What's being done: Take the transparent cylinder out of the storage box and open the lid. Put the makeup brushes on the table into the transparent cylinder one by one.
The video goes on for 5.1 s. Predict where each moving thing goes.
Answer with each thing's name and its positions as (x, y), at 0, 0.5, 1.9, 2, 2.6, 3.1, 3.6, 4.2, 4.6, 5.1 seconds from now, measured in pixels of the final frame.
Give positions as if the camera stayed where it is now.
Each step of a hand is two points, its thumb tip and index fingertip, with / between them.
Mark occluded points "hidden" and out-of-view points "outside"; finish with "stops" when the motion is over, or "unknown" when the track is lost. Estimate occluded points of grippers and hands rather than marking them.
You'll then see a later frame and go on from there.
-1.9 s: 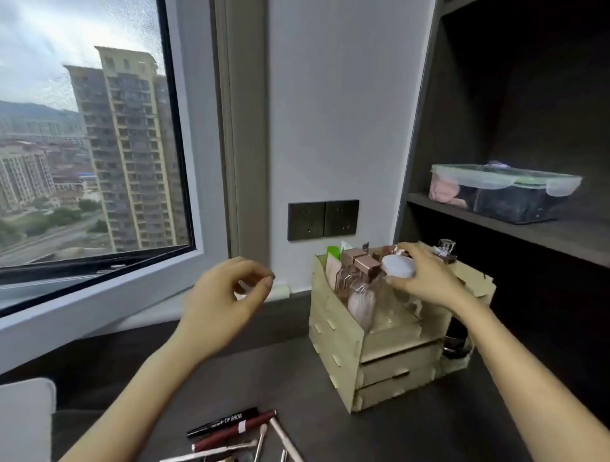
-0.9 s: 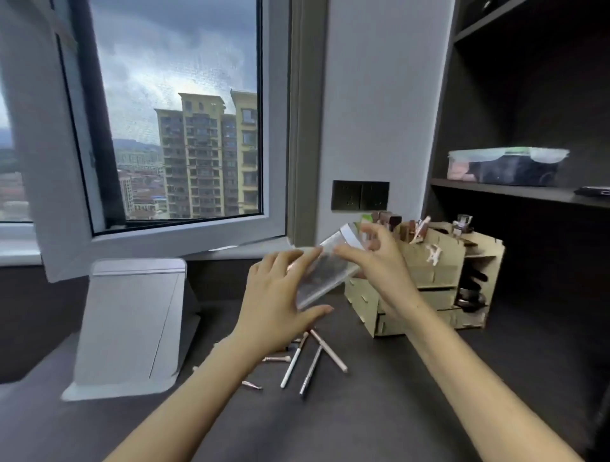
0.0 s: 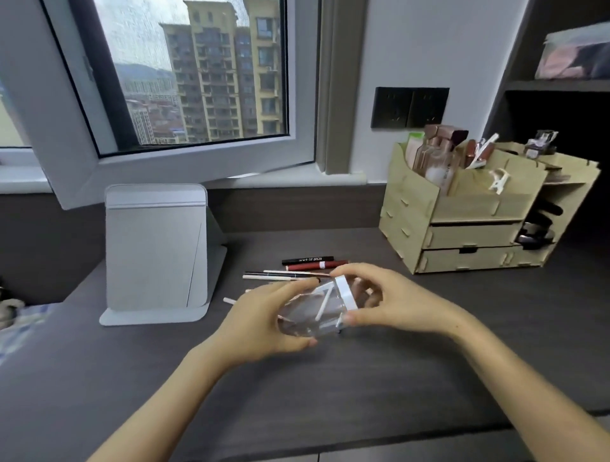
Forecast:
transparent cylinder jar: (311, 310) (267, 253) (263, 266) (262, 266) (256, 266) (251, 263) (259, 264) (264, 270) (258, 263) (251, 261)
white round lid: (345, 296) (407, 293) (381, 276) stops
pale pink makeup pen: (361, 287) (361, 287) (301, 237) (282, 262) hidden hidden hidden hidden hidden hidden
red makeup tube with white band: (316, 266) (316, 266) (316, 266) (316, 266) (316, 266) (316, 264) (301, 246) (267, 277) (260, 276) (258, 274)
black makeup pen with white lettering: (308, 260) (308, 260) (308, 260) (308, 260) (308, 260) (308, 260) (308, 260) (307, 265) (307, 268) (320, 228)
left hand: (318, 341)/(322, 278) (289, 285)/(258, 239) (274, 289)/(250, 249) (273, 289)/(248, 248) (257, 289)/(241, 248) (252, 284)/(235, 247) (261, 285)/(243, 244) (269, 288)/(253, 248) (266, 278)/(242, 240) (255, 275)/(232, 243)
right hand: (339, 315)/(327, 272) (394, 299)/(418, 289) (315, 228)/(331, 209) (292, 252)/(298, 244) (345, 250)/(340, 250) (348, 258)/(347, 255) (349, 236)/(348, 235) (271, 272)/(274, 278) (329, 260)/(329, 258) (339, 238)/(336, 235)

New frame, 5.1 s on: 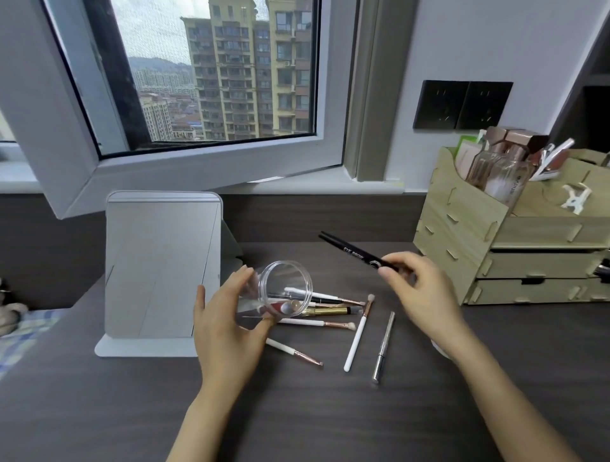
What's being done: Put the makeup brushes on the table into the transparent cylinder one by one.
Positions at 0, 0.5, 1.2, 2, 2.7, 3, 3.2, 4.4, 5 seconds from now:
transparent cylinder jar: (273, 291) (287, 301) (279, 295) (282, 296) (260, 284) (260, 284) (262, 284) (275, 291) (272, 287)
red makeup tube with white band: (281, 308) (294, 319) (284, 312) (289, 315) hidden hidden hidden hidden hidden
black makeup pen with white lettering: (357, 252) (307, 296) (286, 297) (291, 300) (270, 287) (273, 287) (275, 287) hidden hidden
slim silver makeup pencil: (383, 347) (383, 347) (382, 353) (308, 296) hidden hidden hidden hidden hidden
white makeup brush with rose-gold ferrule: (313, 323) (313, 323) (313, 323) (313, 323) (304, 324) (302, 321) (330, 300) (283, 289) (280, 287)
white makeup brush with small tip: (289, 351) (289, 351) (289, 351) (289, 351) (289, 351) (289, 351) (289, 351) (289, 351) (361, 282)
left hand: (277, 307)/(251, 269) (287, 319)/(273, 273) (279, 313)/(258, 273) (286, 316)/(266, 272) (261, 308)/(236, 268) (270, 306)/(243, 267) (267, 308)/(244, 268) (269, 311)/(255, 270) (270, 310)/(252, 270)
right hand: (380, 266)/(377, 261) (316, 300)/(337, 305) (391, 355)/(379, 360) (325, 288)/(322, 278) (341, 315)/(343, 311) (333, 318)/(339, 317) (365, 294)/(366, 298) (323, 339)/(327, 332) (398, 295)/(394, 297)

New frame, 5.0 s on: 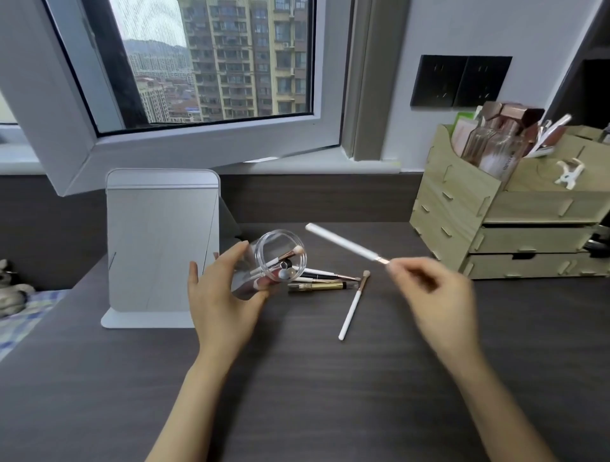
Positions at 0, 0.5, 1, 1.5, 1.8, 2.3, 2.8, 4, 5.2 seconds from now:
transparent cylinder jar: (269, 261) (283, 271) (280, 269) (280, 269) (281, 270) (286, 276) (275, 267) (287, 276) (278, 267)
white makeup brush with small tip: (351, 246) (298, 273) hidden hidden hidden hidden hidden hidden hidden
white makeup brush with fluffy tip: (355, 305) (355, 305) (355, 305) (348, 319) (354, 284) (299, 279) hidden hidden hidden
gold makeup pen: (319, 286) (319, 286) (319, 286) (319, 286) (319, 286) (319, 286) (319, 286) (315, 266) hidden
left hand: (267, 283)/(249, 244) (276, 289)/(266, 247) (278, 288)/(261, 247) (279, 291)/(263, 249) (280, 291)/(263, 248) (286, 291)/(270, 249) (275, 289)/(258, 246) (286, 293)/(271, 251) (283, 301)/(262, 253)
right hand: (389, 265)/(385, 266) (327, 260)/(340, 268) (354, 264)/(343, 271) (383, 295)/(382, 309) (390, 284)/(382, 287) (323, 279)/(318, 268) (368, 260)/(356, 255) (348, 270)/(344, 269) (361, 275)/(358, 275)

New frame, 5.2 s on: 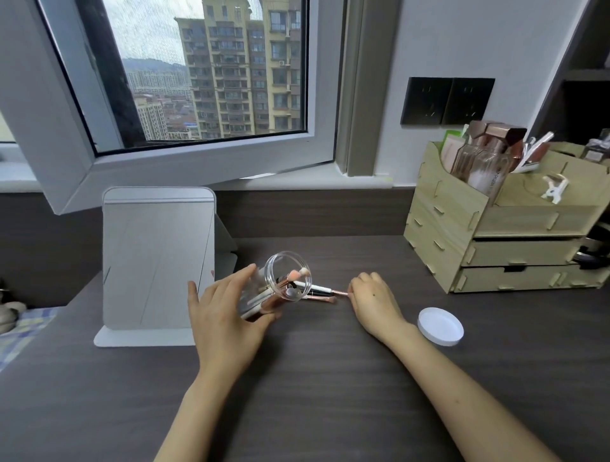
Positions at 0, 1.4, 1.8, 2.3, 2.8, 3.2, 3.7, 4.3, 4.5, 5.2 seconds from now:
transparent cylinder jar: (273, 283) (280, 292) (280, 294) (272, 284) (267, 282) (266, 280) (279, 289) (276, 289) (276, 289) (285, 295)
thin white makeup brush: (321, 289) (296, 289) (292, 293) hidden hidden hidden hidden hidden hidden hidden
black pencil and pale brush pair: (315, 296) (315, 296) (315, 296) (315, 296) (309, 299) (332, 278) (303, 276) (287, 281) (287, 280) hidden
left hand: (278, 316)/(257, 269) (284, 313)/(269, 266) (286, 315)/(271, 268) (280, 310)/(257, 265) (277, 304)/(253, 265) (272, 307)/(247, 266) (278, 312)/(262, 268) (291, 315)/(267, 266) (289, 317)/(267, 267) (305, 317)/(275, 273)
right hand: (356, 288)/(353, 289) (313, 289)/(302, 276) (309, 293)/(303, 285) (335, 295)/(339, 283) (320, 299)/(329, 290) (360, 286)/(357, 290) (334, 265)/(335, 265) (306, 273)/(295, 267) (303, 272)/(291, 258) (421, 346)/(426, 304)

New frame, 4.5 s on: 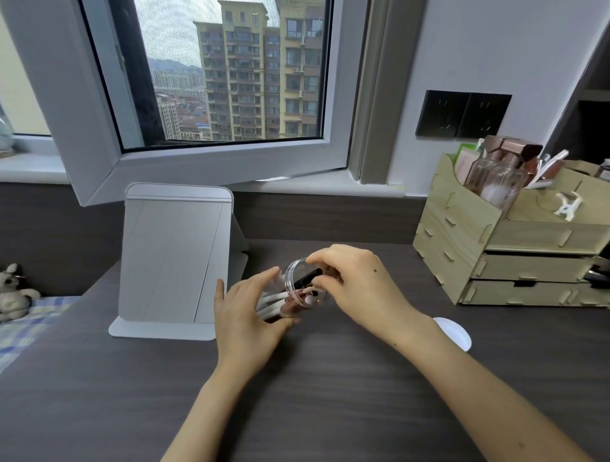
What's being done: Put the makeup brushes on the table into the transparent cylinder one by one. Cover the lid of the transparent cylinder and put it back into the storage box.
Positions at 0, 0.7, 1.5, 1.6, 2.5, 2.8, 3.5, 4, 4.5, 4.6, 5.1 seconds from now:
transparent cylinder jar: (288, 290) (298, 295) (341, 313) (336, 314) (266, 290) (293, 294) (341, 305) (356, 303) (404, 282) (426, 268) (593, 161)
white round lid: (454, 333) (448, 339) (367, 303) (362, 300) (311, 271) (344, 279) (388, 299) (426, 308) (495, 260) (528, 241) outside
red makeup tube with white band: hidden (298, 295) (331, 318) (329, 318) (258, 296) (287, 297) (357, 316) (368, 318) (414, 297) (434, 282) (597, 172)
left hand: (299, 317)/(280, 267) (317, 318)/(289, 273) (358, 326)/(335, 285) (355, 325)/(331, 284) (286, 299)/(260, 268) (310, 318)/(287, 274) (357, 342)/(335, 281) (370, 342)/(346, 278) (420, 317)/(391, 256) (443, 305)/(413, 234) (395, 211)/(386, 185)
right hand: (317, 274)/(306, 259) (429, 354)/(434, 313) (399, 330)/(418, 296) (380, 327)/(403, 283) (297, 284)/(315, 249) (332, 304)/(327, 226) (337, 276)/(339, 247) (367, 296)/(351, 248) (402, 258)/(405, 227) (431, 244)/(431, 207) outside

